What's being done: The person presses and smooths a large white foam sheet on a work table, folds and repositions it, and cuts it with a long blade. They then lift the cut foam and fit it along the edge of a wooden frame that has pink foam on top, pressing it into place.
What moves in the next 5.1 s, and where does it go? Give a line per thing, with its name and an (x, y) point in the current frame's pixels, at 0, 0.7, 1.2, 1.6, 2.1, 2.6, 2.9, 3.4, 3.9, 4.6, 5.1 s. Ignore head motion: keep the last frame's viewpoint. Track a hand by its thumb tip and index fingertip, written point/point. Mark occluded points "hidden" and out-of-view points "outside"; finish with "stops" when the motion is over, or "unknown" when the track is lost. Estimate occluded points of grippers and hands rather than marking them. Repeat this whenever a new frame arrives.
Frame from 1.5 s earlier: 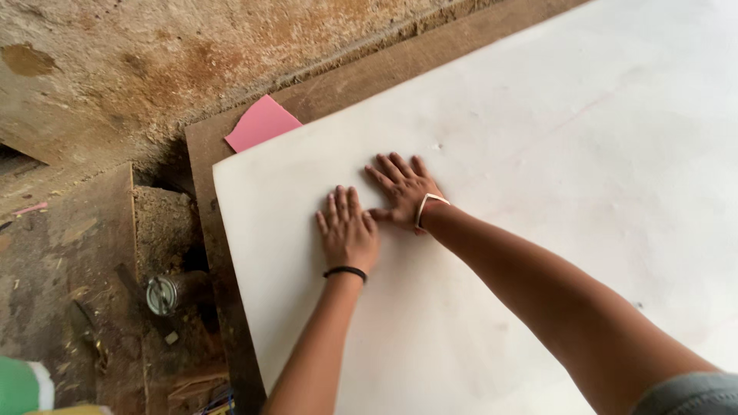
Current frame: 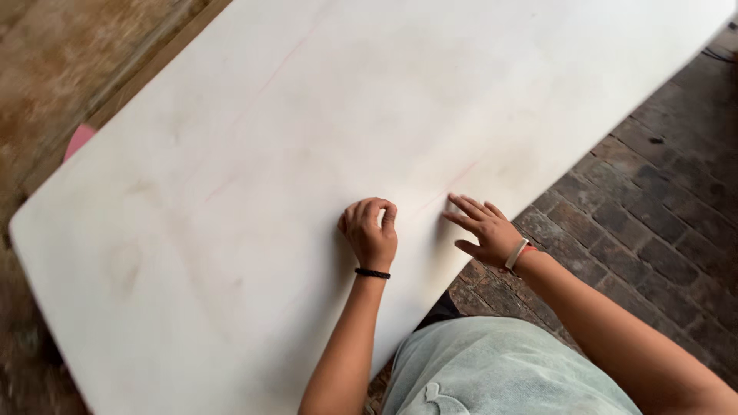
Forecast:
large white foam sheet: (346, 161) (346, 161) (346, 161) (346, 161) (364, 104) (335, 119) (322, 137) (324, 131) (291, 104) outside outside
wooden frame with pink foam top: hidden hidden hidden hidden hidden hidden hidden hidden (385, 223) outside outside
left hand: (395, 206)/(391, 210) (669, 177)/(666, 143) (590, 175)/(566, 190) (468, 225)/(453, 242) (392, 194)/(405, 190) (359, 119)/(369, 117) (376, 230)/(391, 216) (331, 226)/(333, 198) (340, 234)/(351, 216) outside/(112, 93) outside/(107, 74)
right hand: (455, 245)/(442, 212) (604, 228)/(599, 224) (614, 186)/(601, 185) (527, 148)/(515, 163) (616, 61)/(552, 78) (428, 142)/(395, 96) (424, 135)/(397, 97) (430, 136)/(407, 98) (435, 75)/(412, 29) outside outside

